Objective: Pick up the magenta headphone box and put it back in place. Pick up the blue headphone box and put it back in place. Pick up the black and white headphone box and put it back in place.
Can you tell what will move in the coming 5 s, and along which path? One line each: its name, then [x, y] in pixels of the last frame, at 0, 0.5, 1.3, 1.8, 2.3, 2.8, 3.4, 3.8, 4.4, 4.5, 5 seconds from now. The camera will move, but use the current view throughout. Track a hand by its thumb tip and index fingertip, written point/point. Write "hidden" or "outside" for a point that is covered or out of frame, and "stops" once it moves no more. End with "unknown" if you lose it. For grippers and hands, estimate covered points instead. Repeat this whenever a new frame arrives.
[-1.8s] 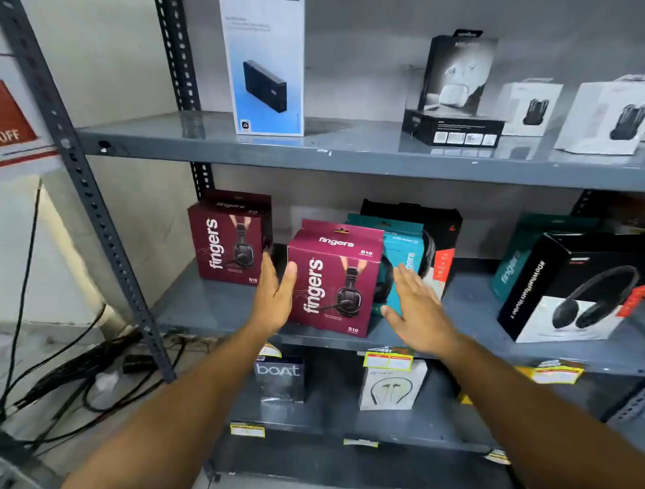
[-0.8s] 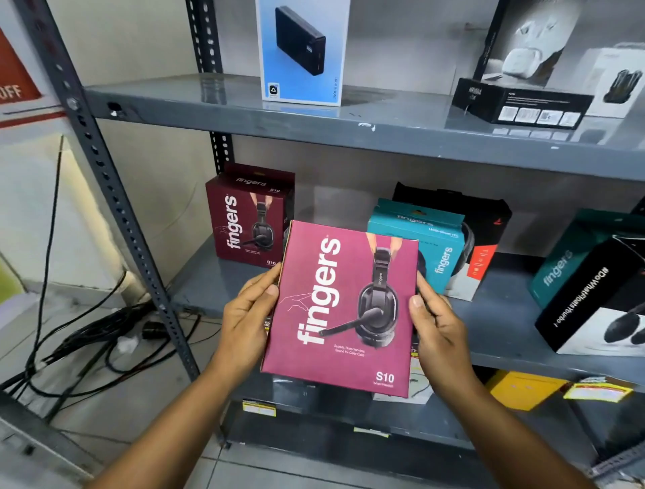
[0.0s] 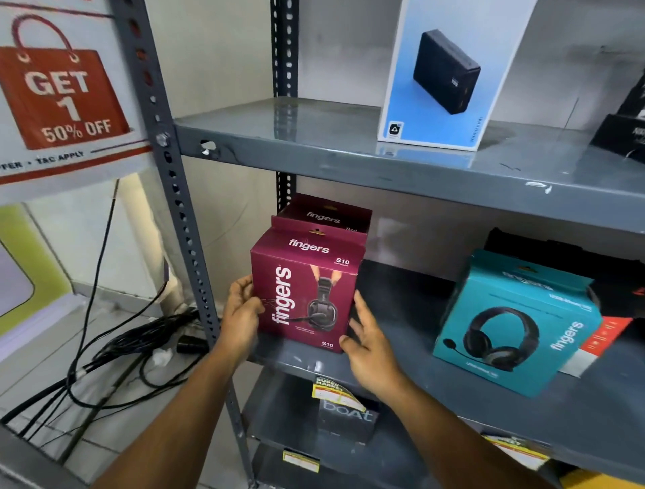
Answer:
teal blue Fingers headphone box: [514, 325] [514, 325] [517, 345] [513, 367] [411, 318] stops
black and white Rockerz headphone box: [600, 297] [600, 297] [600, 297] [600, 297] [600, 297] [600, 297] [570, 313] [568, 313] [562, 310] stops
left hand: [259, 311]/[260, 280] [350, 403]/[347, 403] [473, 352]/[465, 327] [455, 375]/[442, 338] [399, 382]/[386, 341] [508, 402]/[505, 376] [517, 299]/[483, 290] [513, 307]/[483, 289] [521, 326]/[506, 322] [565, 367]/[555, 370] outside
right hand: [339, 336]/[354, 288] [457, 379]/[466, 352] [593, 379]/[609, 344] [590, 356]/[588, 327] [457, 335]/[448, 298] [566, 367]/[578, 349] [620, 340]/[621, 316] [615, 344]/[624, 319] [626, 384]/[633, 353] outside outside

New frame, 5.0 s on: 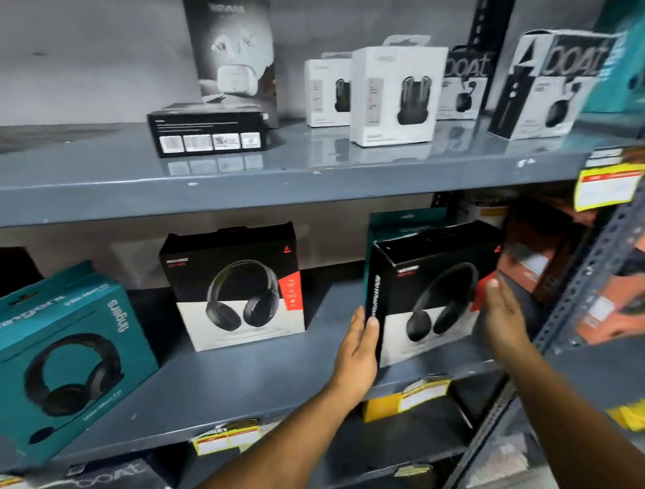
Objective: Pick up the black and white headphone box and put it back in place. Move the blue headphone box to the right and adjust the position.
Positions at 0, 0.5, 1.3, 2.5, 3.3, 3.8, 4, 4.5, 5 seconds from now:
teal blue Fingers headphone box: [61, 368] [61, 368] [61, 368] [61, 368] [10, 421] [74, 446] [216, 396] [417, 324] [432, 301]
black and white Rockerz headphone box: [435, 294] [399, 338] [242, 328] [270, 299] stops
left hand: [375, 322]/[364, 306] [322, 339]/[323, 317] [179, 363]/[167, 327] outside outside outside [95, 468]/[98, 411] [380, 361]/[371, 325] [423, 337]/[377, 297]
right hand: [490, 281]/[489, 274] [467, 306]/[462, 292] [302, 343]/[312, 298] [150, 387]/[154, 351] [86, 365]/[82, 333] [141, 384]/[137, 344] [276, 356]/[269, 325] [482, 321]/[483, 317] [492, 296]/[486, 284]

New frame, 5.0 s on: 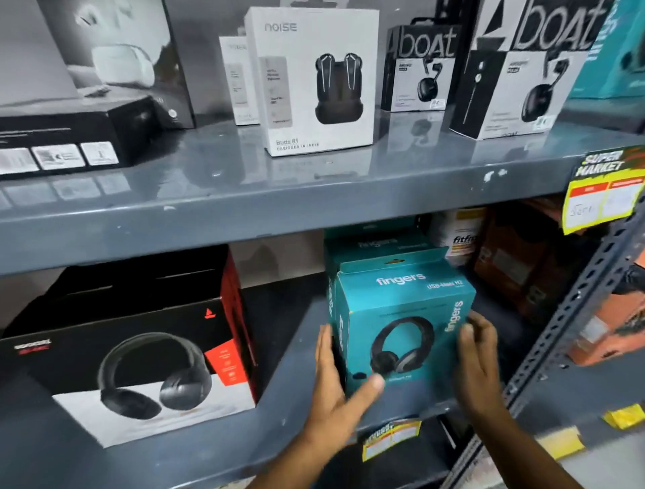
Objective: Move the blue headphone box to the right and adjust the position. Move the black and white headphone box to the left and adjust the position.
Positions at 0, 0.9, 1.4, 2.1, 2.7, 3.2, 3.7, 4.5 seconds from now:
teal blue Fingers headphone box: [403, 323] [393, 312] [386, 311] [403, 312] [403, 312] [403, 312] hidden hidden
black and white Rockerz headphone box: [141, 368] [141, 368] [141, 368] [141, 368] [177, 358] [214, 349] [226, 367] [226, 367]
left hand: [384, 382]/[334, 328] [347, 317]/[358, 320] [342, 319]/[371, 315] outside/[53, 465] [80, 385]/[121, 394] [76, 407]/[85, 385] outside outside
right hand: [465, 327]/[459, 310] [470, 292]/[424, 293] [466, 291]/[428, 297] [301, 381]/[295, 350] [243, 328]/[231, 341] [238, 334]/[239, 339] outside outside

